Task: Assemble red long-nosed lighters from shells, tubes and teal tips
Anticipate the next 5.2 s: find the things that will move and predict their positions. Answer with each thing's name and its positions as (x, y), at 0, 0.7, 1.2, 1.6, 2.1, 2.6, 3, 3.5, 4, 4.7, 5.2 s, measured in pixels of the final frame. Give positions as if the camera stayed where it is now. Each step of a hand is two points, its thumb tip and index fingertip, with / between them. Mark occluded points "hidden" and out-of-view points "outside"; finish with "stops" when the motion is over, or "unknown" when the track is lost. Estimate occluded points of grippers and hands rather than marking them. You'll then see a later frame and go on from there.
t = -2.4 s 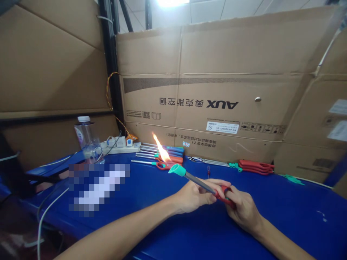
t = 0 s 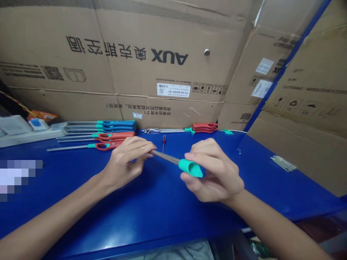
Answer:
red long-nosed lighter: (152, 152) (153, 152) (153, 153) (150, 151) (152, 153) (153, 154) (153, 154) (154, 154) (154, 153) (150, 148) (150, 158)
teal plastic tip: (190, 168) (192, 168) (192, 170) (181, 173) (183, 179) (184, 177) (185, 176) (187, 175) (190, 171) (198, 134) (204, 130)
left hand: (148, 153)/(159, 151) (150, 153)/(159, 153) (150, 153)/(159, 153) (146, 151)/(157, 150) (149, 153)/(159, 152) (150, 153)/(160, 153) (150, 153)/(160, 153) (151, 153)/(160, 154) (152, 153)/(160, 157) (150, 152)/(151, 156) (155, 163)/(150, 173)
right hand: (183, 174)/(184, 162) (185, 173)/(185, 162) (184, 175)/(185, 161) (176, 177)/(185, 152) (178, 185)/(182, 175) (177, 183)/(181, 174) (178, 180)/(181, 173) (180, 178)/(184, 171) (183, 174)/(186, 168) (199, 132)/(200, 134) (206, 128)/(206, 129)

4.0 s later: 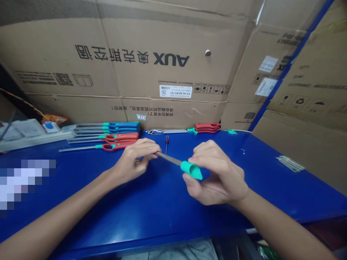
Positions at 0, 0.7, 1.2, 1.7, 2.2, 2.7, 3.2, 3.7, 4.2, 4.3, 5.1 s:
red long-nosed lighter: (157, 153) (153, 148) (153, 158) (151, 164) (149, 158) (147, 153) (146, 159) (148, 162) (145, 158) stops
teal plastic tip: (191, 170) (199, 134) (205, 130) (203, 138) (242, 137) (197, 119) (188, 136) (184, 143) (184, 147) (183, 147) (181, 149)
left hand: (155, 153)/(163, 156) (154, 152)/(154, 156) (158, 162)/(153, 172) (155, 168)/(143, 179) unknown
right hand: (184, 173)/(187, 167) (200, 132)/(202, 134) (207, 128)/(207, 129) (202, 138)/(199, 135) (230, 143)/(232, 146) (200, 116)/(200, 117) (191, 138)/(191, 133) (185, 148)/(186, 143) (184, 152)/(186, 146) (185, 152)/(187, 145) (182, 154)/(182, 148)

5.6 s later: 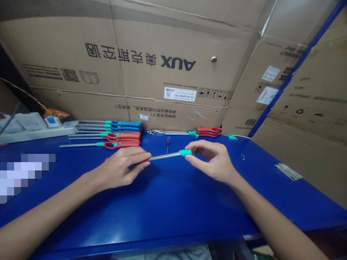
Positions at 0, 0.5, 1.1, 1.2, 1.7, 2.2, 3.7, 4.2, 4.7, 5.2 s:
red long-nosed lighter: (148, 159) (147, 163) (154, 172) (153, 172) (152, 168) (157, 177) (161, 175) (156, 164) (152, 143) (152, 147)
teal plastic tip: (185, 152) (184, 157) (173, 172) (172, 170) (171, 165) (163, 176) hidden (163, 161) (150, 135) (146, 141)
left hand: (148, 163)/(153, 162) (148, 166)/(150, 168) (155, 175)/(153, 179) (156, 174)/(154, 179) (155, 170)/(154, 173) (162, 179)/(168, 167) (158, 177)/(155, 182) (159, 167)/(154, 170) (152, 141)/(161, 143) (152, 144)/(160, 143)
right hand: (187, 158)/(186, 152) (184, 162)/(185, 159) (174, 175)/(175, 175) (176, 176)/(174, 169) (178, 169)/(175, 162) (167, 178)/(165, 179) (170, 173)/(170, 181) (167, 169)/(162, 161) (158, 178)/(158, 166) (168, 162)/(165, 159)

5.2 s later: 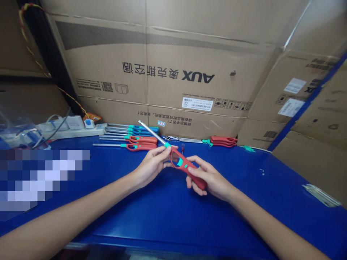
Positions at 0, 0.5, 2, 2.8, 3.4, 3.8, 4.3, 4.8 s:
red long-nosed lighter: (172, 152) (169, 149) (135, 145) (132, 147) stops
left hand: (174, 149)/(179, 149) (169, 148)/(171, 149) (136, 147)/(135, 149) (135, 149)/(134, 149) stops
right hand: (187, 168)/(183, 164) (195, 161)/(193, 162) (200, 154)/(197, 159) (194, 161)/(195, 167) stops

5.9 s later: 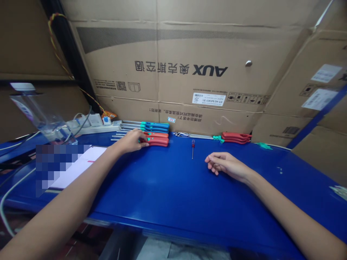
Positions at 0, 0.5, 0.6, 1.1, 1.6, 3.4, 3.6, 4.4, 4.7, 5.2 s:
small red-handled screwdriver: (193, 148) (193, 148) (193, 148) (193, 148) (193, 148) (193, 148) (193, 148) (193, 156) (193, 152) (206, 147)
red lighter shell half, hollow: (236, 136) (236, 136) (236, 136) (236, 136) (236, 136) (236, 137) (231, 137) (187, 145) (178, 148) (183, 159)
red lighter shell half, cover: (236, 134) (236, 134) (236, 134) (236, 134) (236, 134) (236, 134) (232, 135) (188, 142) (179, 146) (183, 157)
left hand: (148, 144)/(147, 143) (149, 144)/(147, 143) (149, 144)/(147, 143) (146, 145)/(147, 142) (147, 143)/(147, 143) (190, 168)/(189, 169) (192, 166)/(191, 167) (191, 138)/(187, 144) (182, 140)/(185, 145) (187, 151)/(192, 158)
right hand: (207, 158)/(206, 163) (207, 158)/(206, 163) (207, 158)/(206, 163) (208, 158)/(206, 163) (207, 158)/(206, 163) (243, 139)/(242, 136) unknown

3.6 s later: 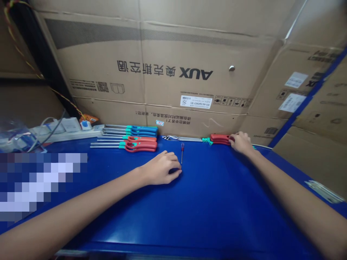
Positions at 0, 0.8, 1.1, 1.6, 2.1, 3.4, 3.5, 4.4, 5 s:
small red-handled screwdriver: (182, 152) (182, 161) (182, 156) (196, 150) hidden hidden hidden (224, 147) (224, 148)
red lighter shell half, hollow: (219, 139) (174, 150) (165, 154) (171, 165) (170, 167) (163, 175) (162, 176) (175, 180) (188, 195)
red lighter shell half, cover: (219, 137) (175, 148) (166, 151) (171, 163) (170, 165) hidden hidden (214, 167) (212, 166)
left hand: (181, 172)/(179, 173) (179, 143)/(175, 149) (170, 144)/(173, 150) (175, 156)/(180, 163) (176, 156)/(182, 162) unknown

